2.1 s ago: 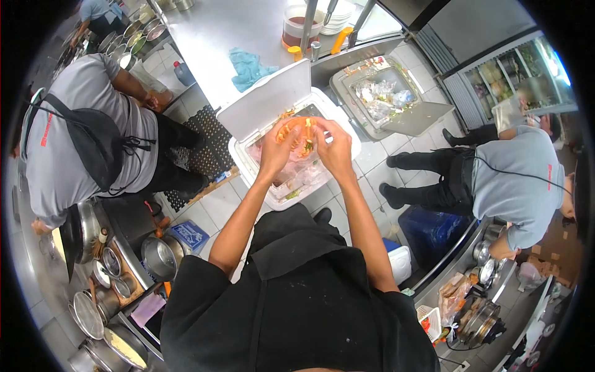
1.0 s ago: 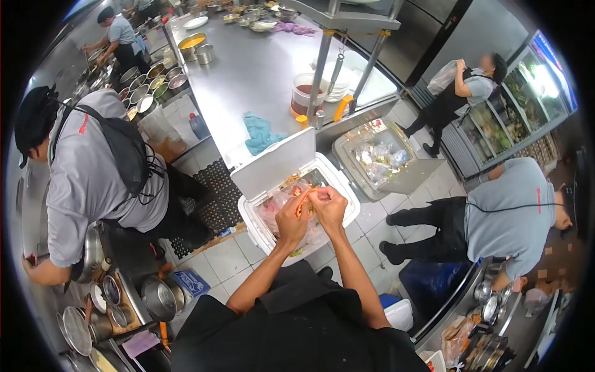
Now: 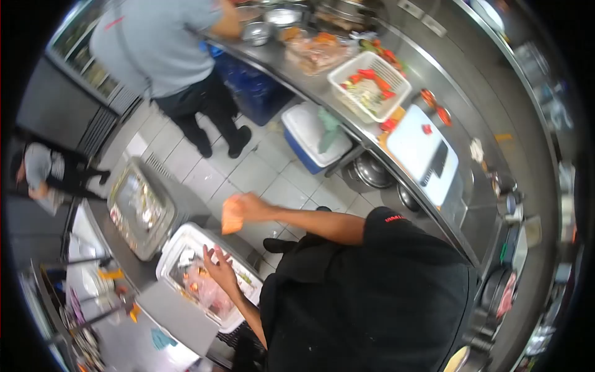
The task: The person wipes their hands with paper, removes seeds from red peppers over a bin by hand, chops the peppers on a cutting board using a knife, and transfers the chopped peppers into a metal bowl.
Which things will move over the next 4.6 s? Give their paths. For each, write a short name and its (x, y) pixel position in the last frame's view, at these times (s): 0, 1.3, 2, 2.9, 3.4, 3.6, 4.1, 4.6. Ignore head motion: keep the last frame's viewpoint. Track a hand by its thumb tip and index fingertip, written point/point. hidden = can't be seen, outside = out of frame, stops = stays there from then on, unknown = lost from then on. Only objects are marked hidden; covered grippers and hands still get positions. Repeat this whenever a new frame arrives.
red-orange pepper piece with seeds: (232, 217) (297, 177) (185, 285) (186, 300) (190, 309) (183, 319) (170, 317) (168, 307)
left hand: (213, 246)/(206, 243) (302, 175)/(288, 170) (190, 292)/(180, 286) (181, 299)/(173, 292) (188, 311)/(179, 304) (184, 328)/(178, 325) (178, 321)/(172, 324) (177, 316)/(165, 317)
right hand: (228, 206)/(228, 203) (306, 180)/(296, 168) (181, 276)/(174, 280) (181, 299)/(180, 297) (191, 307)/(187, 306) (195, 305)/(189, 304) (166, 314)/(162, 312) (164, 309)/(162, 304)

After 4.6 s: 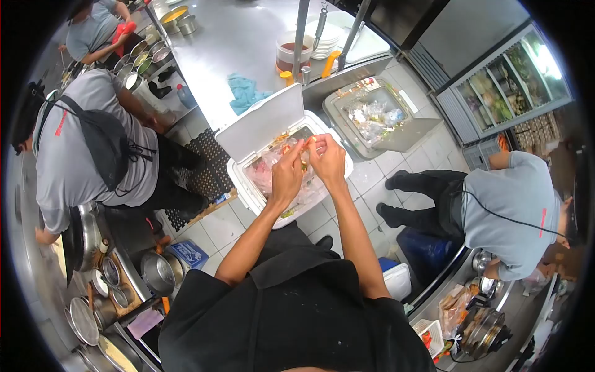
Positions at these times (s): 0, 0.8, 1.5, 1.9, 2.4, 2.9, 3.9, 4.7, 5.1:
red-orange pepper piece with seeds: (311, 146) (281, 137) (323, 171) (369, 276) (342, 363) (347, 357) (398, 323) outside outside
left hand: (298, 151)/(300, 136) (273, 137)/(270, 125) (310, 166)/(313, 157) (360, 256)/(347, 255) (353, 350)/(343, 351) (346, 353)/(349, 350) (399, 311)/(412, 302) outside outside
right hand: (311, 139)/(315, 139) (295, 144)/(294, 139) (320, 173)/(324, 166) (370, 286)/(375, 279) (333, 359)/(344, 358) outside outside outside outside

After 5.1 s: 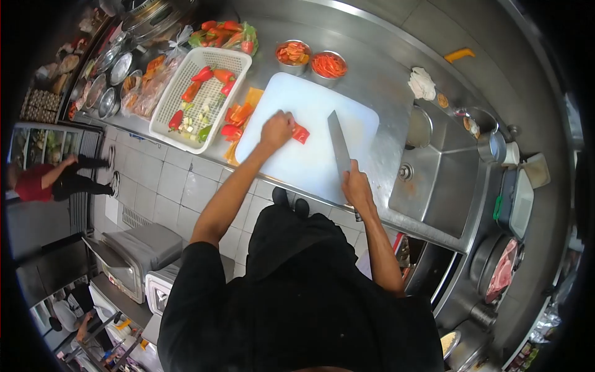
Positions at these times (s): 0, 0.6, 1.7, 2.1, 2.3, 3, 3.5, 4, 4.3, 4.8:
large kitchen knife: (341, 153) (309, 130) (311, 134) (302, 124) (302, 139) (336, 145) (314, 157) (334, 153) (334, 149) (300, 148)
red-orange pepper piece with seeds: (298, 133) (297, 127) (299, 130) (293, 132) (291, 131) (302, 127) (302, 127) (302, 127) (299, 126) (284, 131)
left hand: (293, 125)/(289, 119) (294, 125)/(296, 122) (294, 131)/(295, 129) (288, 135)/(288, 133) (283, 134)/(284, 133) (295, 83)/(295, 79) (320, 103)/(320, 95) (285, 120)/(281, 116) (302, 131)/(294, 127) (279, 132)/(281, 130)
right hand: (346, 172)/(351, 163) (322, 157)/(321, 147) (321, 160)/(324, 151) (313, 148)/(315, 137) (310, 167)/(313, 156) (346, 172)/(350, 165) (324, 178)/(329, 170) (341, 169)/(346, 161) (343, 167)/(347, 161) (314, 172)/(317, 165)

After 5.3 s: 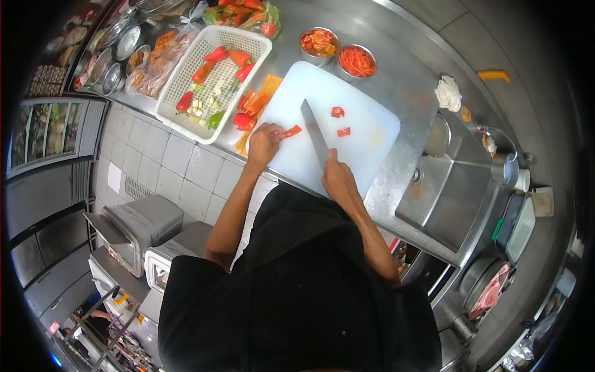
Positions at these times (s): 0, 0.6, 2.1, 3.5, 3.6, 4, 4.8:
large kitchen knife: (317, 138) (311, 137) (305, 131) (316, 143) (315, 145) (310, 131) (298, 143)
red-orange pepper piece with seeds: (289, 133) (342, 122) stops
red-orange pepper piece: (256, 103) (256, 103) (297, 125) (304, 131) (304, 131) (299, 135) (289, 139)
left hand: (283, 134)/(283, 130) (275, 125)/(277, 118) (293, 123)/(294, 119) (301, 129)/(303, 127) (300, 129)/(303, 127) (293, 130)/(295, 128) (283, 135)/(285, 133)
right hand: (325, 166)/(330, 158) (324, 167)/(326, 159) (314, 166)/(317, 154) (324, 178)/(327, 166) (324, 181)/(326, 169) (316, 163)/(320, 150) (318, 174)/(318, 163)

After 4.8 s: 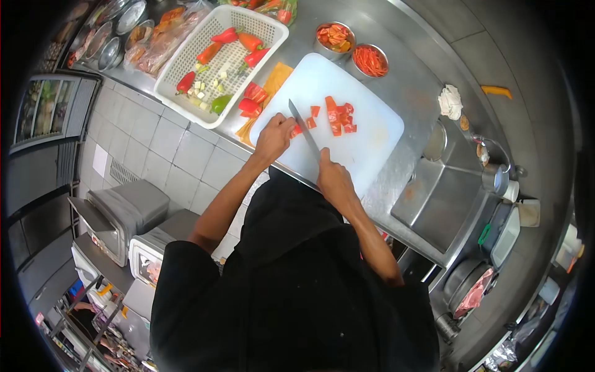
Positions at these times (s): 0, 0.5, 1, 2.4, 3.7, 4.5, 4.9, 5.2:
large kitchen knife: (308, 136) (302, 125) (304, 125) (330, 125) (344, 144) (332, 127) (327, 143) (326, 130)
red-orange pepper piece: (297, 130) (292, 132) (299, 128) (357, 108) (353, 133) (344, 138) (346, 139) (356, 152)
left hand: (291, 126)/(293, 124) (283, 126)/(285, 124) (273, 122)/(275, 120) (358, 124)/(350, 116) (329, 124)/(331, 122) (318, 125)/(317, 126) (314, 124)/(313, 125) (307, 125)/(307, 125)
right hand: (325, 169)/(327, 158) (313, 159)/(317, 146) (317, 157)/(322, 148) (334, 159)/(338, 145) (343, 179)/(349, 168) (344, 163)/(346, 151) (335, 175)/(338, 165) (340, 165)/(343, 153)

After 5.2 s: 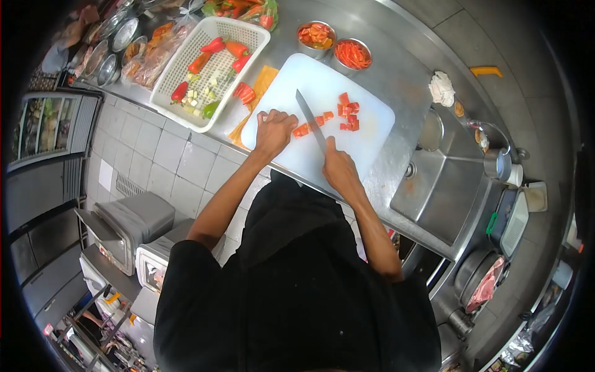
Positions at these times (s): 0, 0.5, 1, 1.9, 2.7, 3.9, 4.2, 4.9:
large kitchen knife: (312, 125) (309, 120) (318, 151) (331, 141) (330, 140) (307, 128) (301, 131) (320, 120)
bright red pepper half: (262, 121) (258, 111) (254, 102) (293, 101) (299, 129) (297, 128) stops
left hand: (294, 122)/(294, 122) (289, 127)/(287, 121) (270, 113)/(262, 103) (303, 96)/(298, 100) (305, 112)/(304, 114) (292, 128)/(293, 124) (291, 128)/(294, 125) (292, 133)/(294, 126)
right hand: (329, 158)/(331, 146) (322, 151)/(326, 140) (325, 171)/(331, 161) (334, 160)/(342, 150) (336, 158)/(342, 149) (319, 168)/(321, 157) (313, 169)/(315, 159) (328, 146)/(334, 138)

